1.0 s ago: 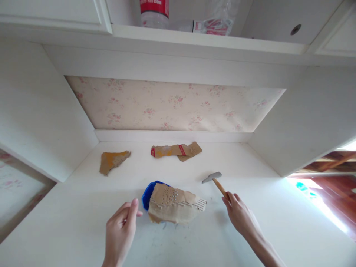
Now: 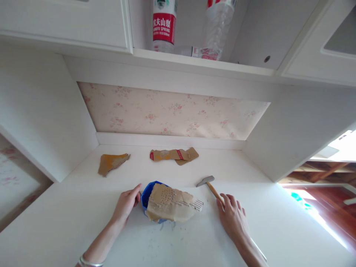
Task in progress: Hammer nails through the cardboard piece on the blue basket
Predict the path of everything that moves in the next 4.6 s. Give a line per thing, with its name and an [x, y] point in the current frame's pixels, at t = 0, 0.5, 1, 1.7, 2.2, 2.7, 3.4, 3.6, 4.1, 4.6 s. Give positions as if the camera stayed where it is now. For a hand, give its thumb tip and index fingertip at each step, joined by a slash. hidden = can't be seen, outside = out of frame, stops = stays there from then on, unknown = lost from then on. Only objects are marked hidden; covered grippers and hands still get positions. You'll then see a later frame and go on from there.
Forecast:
perforated brown cardboard piece: [171, 204] [169, 204] [180, 178] [173, 165] [169, 165] [163, 167] [166, 168] stops
blue plastic basket: [150, 197] [150, 197] [159, 201] [164, 211] stops
left hand: [142, 185]/[138, 201] [144, 186]/[143, 191] [149, 193]/[149, 186] [152, 207]/[147, 194] [164, 168]/[166, 166] [161, 164]/[164, 163] [167, 168]/[168, 167] [169, 170]/[170, 168] stops
right hand: [219, 201]/[218, 197] [195, 202]/[193, 201] [204, 185]/[204, 181] [189, 174]/[190, 171] [180, 179]/[179, 176] [177, 171]/[176, 169] [174, 172]/[169, 171] stops

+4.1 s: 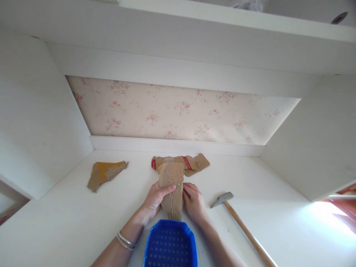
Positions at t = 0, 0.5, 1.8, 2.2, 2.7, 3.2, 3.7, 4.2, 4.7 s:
perforated brown cardboard piece: [172, 189] [172, 189] [171, 189] [172, 192] [172, 192] [166, 187] [165, 185] [169, 188] [161, 183]
metal nail: hidden hidden hidden hidden [186, 185] [182, 186] [179, 186] [177, 188] [176, 189]
left hand: [176, 186]/[176, 182] [177, 187]/[175, 182] [176, 186]/[174, 182] [177, 187]/[176, 183] [176, 187]/[174, 183] [170, 181]/[168, 179] [167, 179]/[165, 177] [171, 182]/[172, 181] [161, 177]/[164, 175]
right hand: [183, 190]/[176, 189] [183, 190]/[176, 189] [188, 189]/[182, 183] [182, 190]/[178, 188] [190, 187]/[186, 188] [181, 197]/[172, 196] [180, 197]/[171, 191] [184, 189]/[180, 181] [187, 190]/[181, 185]

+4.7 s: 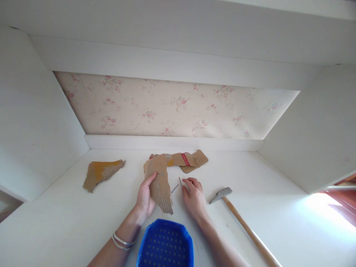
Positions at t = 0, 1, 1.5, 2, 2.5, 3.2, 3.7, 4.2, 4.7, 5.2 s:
perforated brown cardboard piece: [159, 181] [161, 182] [169, 186] [172, 189] [172, 189] [173, 189] [174, 190] [171, 188] [173, 189] [157, 177]
left hand: [158, 175]/[161, 173] [158, 175]/[162, 173] [168, 180]/[171, 179] [175, 186]/[176, 182] [175, 186]/[175, 181] [176, 186]/[175, 181] [178, 188]/[176, 182] [175, 184]/[174, 179] [178, 187]/[176, 182] [157, 175]/[155, 171]
right hand: [186, 187]/[180, 182] [175, 193]/[170, 197] [179, 190]/[176, 180] [182, 188]/[176, 187] [182, 189]/[176, 191] [181, 191]/[176, 191] [183, 189]/[178, 194] [189, 187]/[184, 177] [181, 191]/[175, 190] [190, 184]/[187, 182]

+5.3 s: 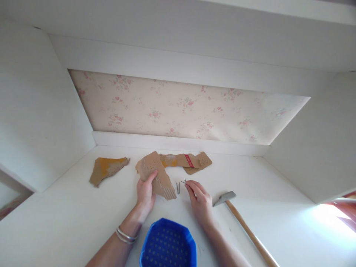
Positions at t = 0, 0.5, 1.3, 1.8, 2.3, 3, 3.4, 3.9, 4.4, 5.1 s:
perforated brown cardboard piece: [156, 174] [158, 175] [158, 176] [166, 182] [168, 184] [177, 189] [181, 191] [181, 193] [179, 192] [180, 196]
left hand: [156, 172]/[153, 169] [158, 172]/[155, 168] [157, 172]/[158, 169] [166, 176]/[167, 173] [169, 178]/[171, 175] [177, 182]/[180, 181] [181, 184]/[183, 183] stops
right hand: [190, 187]/[186, 185] [185, 195]/[178, 193] [185, 193]/[181, 191] [184, 192]/[178, 190] [183, 193]/[176, 190] [185, 194]/[181, 182] [186, 192]/[182, 190] [187, 190]/[184, 197] [189, 187]/[184, 186] [185, 189]/[180, 189]

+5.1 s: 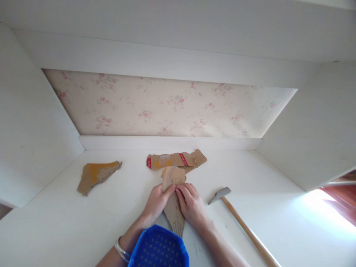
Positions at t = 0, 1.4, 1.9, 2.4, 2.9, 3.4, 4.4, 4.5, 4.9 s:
perforated brown cardboard piece: [174, 197] [157, 181] [161, 183] [164, 179] [163, 182] [203, 196] [194, 251] stops
left hand: [176, 186]/[177, 186] [153, 175]/[157, 170] [158, 176]/[161, 174] [159, 175]/[164, 173] [154, 175]/[165, 174] [119, 262]/[130, 235] outside/[166, 253] outside/[171, 260] outside/[185, 265]
right hand: [179, 190]/[174, 190] [179, 194]/[174, 196] [177, 194]/[172, 198] [186, 184]/[181, 185] [176, 182]/[173, 181] [211, 186]/[201, 194] [200, 202]/[197, 211] [200, 191]/[196, 204] [199, 208]/[195, 210]

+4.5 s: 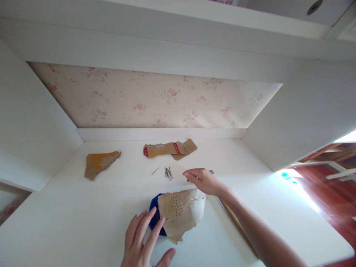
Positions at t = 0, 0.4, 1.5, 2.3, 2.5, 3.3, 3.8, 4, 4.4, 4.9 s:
metal nail: [155, 171] [155, 171] [155, 171] [155, 171] [155, 171] [166, 161] hidden hidden hidden hidden
left hand: [166, 243]/[164, 218] [166, 235]/[173, 221] unknown
right hand: [186, 174]/[184, 183] [185, 186]/[182, 187] [192, 191]/[191, 197] [183, 175]/[185, 179] [170, 173]/[171, 170] [170, 164]/[165, 163] [191, 193]/[188, 196] [190, 194]/[186, 198] [191, 195]/[185, 199] [189, 198]/[182, 198]

